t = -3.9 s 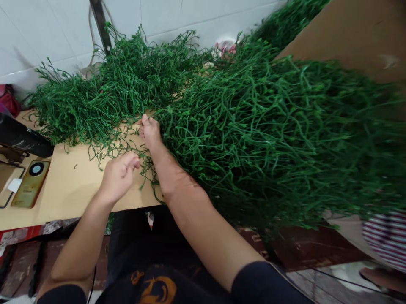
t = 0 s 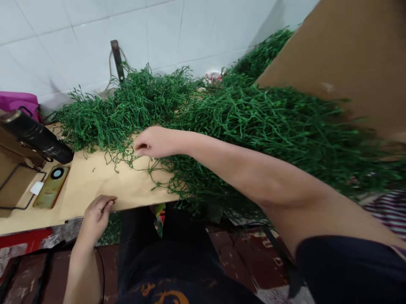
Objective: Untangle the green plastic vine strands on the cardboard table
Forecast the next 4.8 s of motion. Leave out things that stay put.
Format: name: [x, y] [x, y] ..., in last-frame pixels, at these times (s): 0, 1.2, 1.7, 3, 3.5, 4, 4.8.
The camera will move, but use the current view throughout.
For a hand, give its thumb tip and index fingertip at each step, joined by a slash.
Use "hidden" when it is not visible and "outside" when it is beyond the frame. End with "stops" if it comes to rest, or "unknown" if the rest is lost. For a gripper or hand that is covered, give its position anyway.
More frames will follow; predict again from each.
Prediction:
tangled bunch of green plastic vines: hidden hidden [110, 141] [115, 148] [112, 145] [121, 148] [124, 145]
left hand: [112, 202]/[115, 201] [110, 194]/[114, 193] [113, 169]/[113, 159] [123, 178]/[126, 185] [122, 171]/[125, 183] unknown

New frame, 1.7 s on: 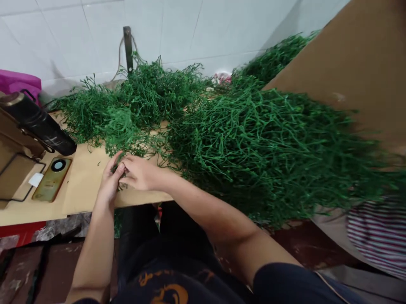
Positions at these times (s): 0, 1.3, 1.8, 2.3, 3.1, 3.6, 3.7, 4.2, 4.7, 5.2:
tangled bunch of green plastic vines: [121, 133] [126, 141] [125, 138] [132, 141] [135, 139] [130, 139] [131, 139] [137, 140] stops
left hand: [124, 163]/[121, 152] [134, 174]/[135, 180] [135, 166]/[135, 178] unknown
right hand: [121, 176]/[122, 172] [125, 147]/[127, 153] unknown

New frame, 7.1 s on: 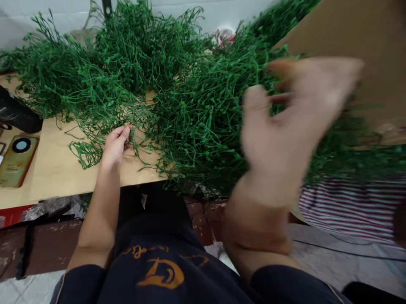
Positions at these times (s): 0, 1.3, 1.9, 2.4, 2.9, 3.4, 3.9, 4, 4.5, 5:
tangled bunch of green plastic vines: [101, 122] [102, 122] [99, 121] [102, 122] [102, 114] [99, 115] [97, 116] [94, 118] [98, 122] [96, 123]
left hand: [130, 127]/[131, 128] [133, 126]/[129, 131] [124, 121]/[123, 127] [139, 127]/[134, 132] [135, 132]/[132, 128] [138, 123]/[128, 134] [119, 113]/[117, 128] [119, 113]/[117, 128] [127, 117]/[129, 122] [121, 123]/[124, 125]

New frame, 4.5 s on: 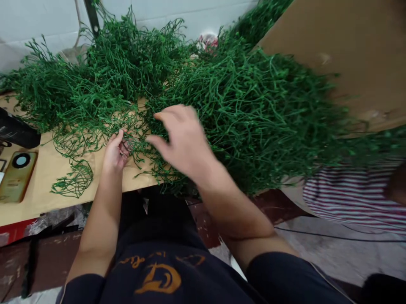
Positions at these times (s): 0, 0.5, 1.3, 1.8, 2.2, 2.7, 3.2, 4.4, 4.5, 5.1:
tangled bunch of green plastic vines: [94, 133] [91, 134] [95, 132] [94, 131] [94, 132] [89, 132] [95, 131] [100, 127] [101, 133] [105, 143]
left hand: [121, 126]/[124, 130] [117, 132]/[119, 134] [124, 127]/[127, 130] [129, 122]/[135, 124] [132, 122]/[140, 122] [119, 124]/[126, 123] [135, 122]/[145, 120] [106, 142]/[104, 139] [98, 147]/[98, 145] [124, 161]/[124, 163]
right hand: [153, 133]/[158, 121] [129, 155]/[133, 154] [136, 151]/[138, 155] [231, 70]/[306, 14] [129, 147]/[140, 144] [136, 170]/[138, 181] [165, 124]/[167, 112] [132, 150]/[133, 154] [134, 150]/[134, 153] [115, 158]/[123, 155]

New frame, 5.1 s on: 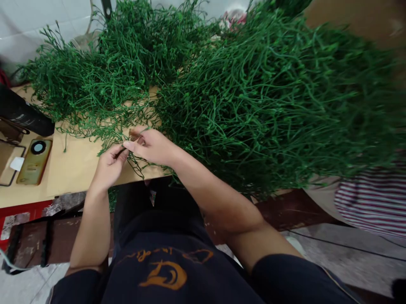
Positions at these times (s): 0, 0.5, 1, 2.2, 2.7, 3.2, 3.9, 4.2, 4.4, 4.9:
tangled bunch of green plastic vines: [113, 131] [113, 134] [115, 124] [114, 126] [115, 125] [115, 123] [113, 123] [114, 126] [113, 127] [105, 128]
left hand: [132, 150]/[131, 152] [125, 150]/[122, 162] [149, 189]/[144, 203] [97, 125]/[105, 141] [117, 133]/[123, 137] [122, 129]/[117, 140] [124, 127]/[118, 141] [129, 134]/[124, 150] [125, 138]/[123, 154] [106, 143]/[105, 158]
right hand: [122, 146]/[131, 144] [126, 115]/[129, 127] [147, 85]/[148, 102] [115, 144]/[133, 146] [122, 135]/[132, 140] [126, 136]/[133, 143] [114, 136]/[131, 139] [118, 125]/[133, 135] [118, 127]/[131, 136] [99, 118]/[111, 131]

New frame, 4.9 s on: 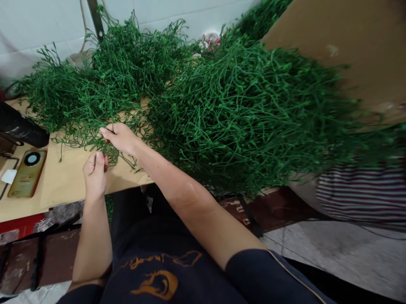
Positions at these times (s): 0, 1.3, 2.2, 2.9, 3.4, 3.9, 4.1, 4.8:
tangled bunch of green plastic vines: [101, 137] [100, 134] [100, 133] [106, 130] [106, 130] [109, 130] [111, 135] [111, 135]
left hand: [103, 151]/[102, 166] [97, 149]/[101, 159] [99, 150]/[101, 160] [118, 136]/[121, 151] [123, 150]/[114, 168] [124, 168]/[117, 183] [164, 142]/[155, 130] [149, 122]/[147, 132]
right hand: [96, 128]/[108, 140] [114, 116]/[129, 125] [110, 137]/[117, 144] [130, 132]/[129, 142] [125, 133]/[120, 139] [172, 55]/[171, 81] [160, 70]/[154, 85] [153, 95]/[143, 104]

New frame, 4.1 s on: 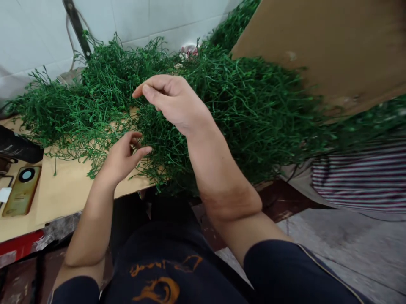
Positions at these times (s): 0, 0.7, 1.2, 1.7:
single green plastic vine strand: hidden [135, 133] [128, 143] [154, 199]
left hand: [152, 149]/[144, 139] [135, 133]/[135, 142] [126, 138]/[133, 150] [139, 175]/[142, 184]
right hand: [139, 88]/[134, 101] [136, 109]/[129, 116] [127, 126]/[132, 137] [189, 74]/[187, 92]

